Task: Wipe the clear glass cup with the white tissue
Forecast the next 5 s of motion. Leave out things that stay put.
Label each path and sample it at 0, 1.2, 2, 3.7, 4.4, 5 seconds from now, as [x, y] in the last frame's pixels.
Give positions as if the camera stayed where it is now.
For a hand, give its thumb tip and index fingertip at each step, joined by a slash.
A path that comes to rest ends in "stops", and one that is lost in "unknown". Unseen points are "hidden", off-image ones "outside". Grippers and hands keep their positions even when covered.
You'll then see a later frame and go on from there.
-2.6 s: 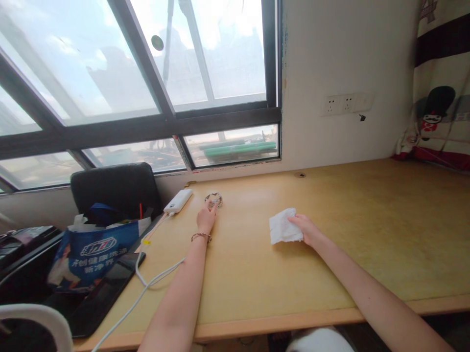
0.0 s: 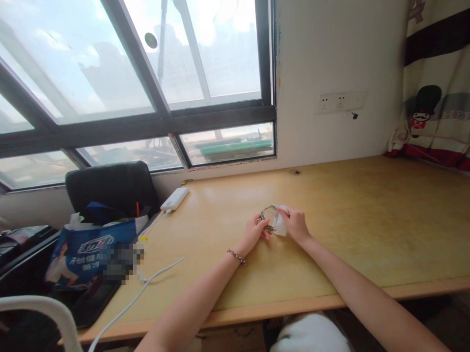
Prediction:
clear glass cup: [269, 219] [271, 220] [271, 213] [275, 212] stops
left hand: [270, 219]/[268, 221] [270, 219]/[269, 221] [259, 211]/[271, 213] [266, 214]/[278, 218] stops
right hand: [280, 209]/[279, 214] [273, 222]/[274, 227] [278, 214]/[278, 217] [274, 216]/[274, 223] [274, 218]/[277, 225] [280, 211]/[280, 220]

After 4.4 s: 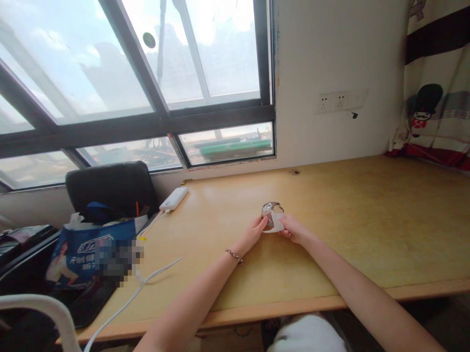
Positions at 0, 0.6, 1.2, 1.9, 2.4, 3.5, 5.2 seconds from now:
white tissue: [275, 222] [276, 219] [278, 220] [271, 216] [263, 211] [264, 208] [265, 218]
left hand: [269, 217]/[275, 216] [267, 217]/[274, 216] [263, 213]/[276, 221] [263, 214]/[271, 211] [258, 211]/[266, 207] [262, 213]/[268, 209] [256, 211]/[266, 208]
right hand: [272, 218]/[274, 225] [278, 212]/[278, 220] [279, 211]/[281, 214] [273, 219]/[270, 221] [266, 224]/[263, 219] [263, 220]/[263, 220] unknown

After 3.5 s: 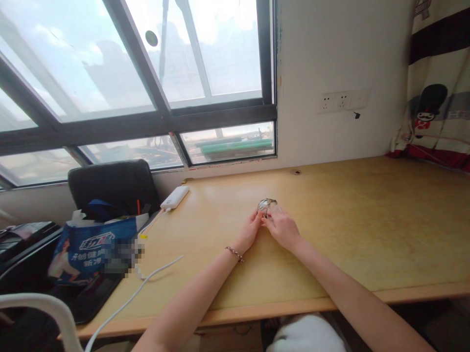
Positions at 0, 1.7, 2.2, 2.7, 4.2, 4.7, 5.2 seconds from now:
clear glass cup: [267, 207] [267, 211] [269, 212] [269, 213] [279, 220] [285, 214] [281, 221]
white tissue: [265, 207] [265, 217] [267, 217] [267, 219] [264, 214] [274, 218] [267, 218]
left hand: [263, 213]/[269, 208] [257, 210]/[267, 207] [260, 212]/[268, 207] [259, 213]/[269, 209] [264, 217]/[263, 212] [276, 227]/[276, 219] [267, 219]/[267, 216]

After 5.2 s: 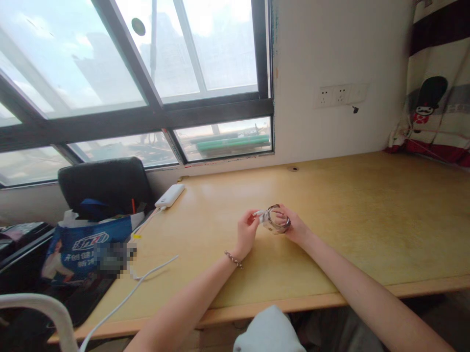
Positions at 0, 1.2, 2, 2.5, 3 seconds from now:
clear glass cup: [277, 219] [267, 210] [275, 223] [272, 219] [277, 210]
white tissue: [263, 216] [264, 212] [271, 208] [272, 206] [270, 210]
left hand: [263, 217]/[263, 214] [259, 211]/[266, 211] [267, 217]/[271, 208] [263, 214]/[270, 215] [269, 220]/[268, 221]
right hand: [279, 206]/[279, 215] [279, 207]/[275, 208] [278, 208]/[274, 212] [281, 205]/[279, 214] [288, 201]/[286, 205]

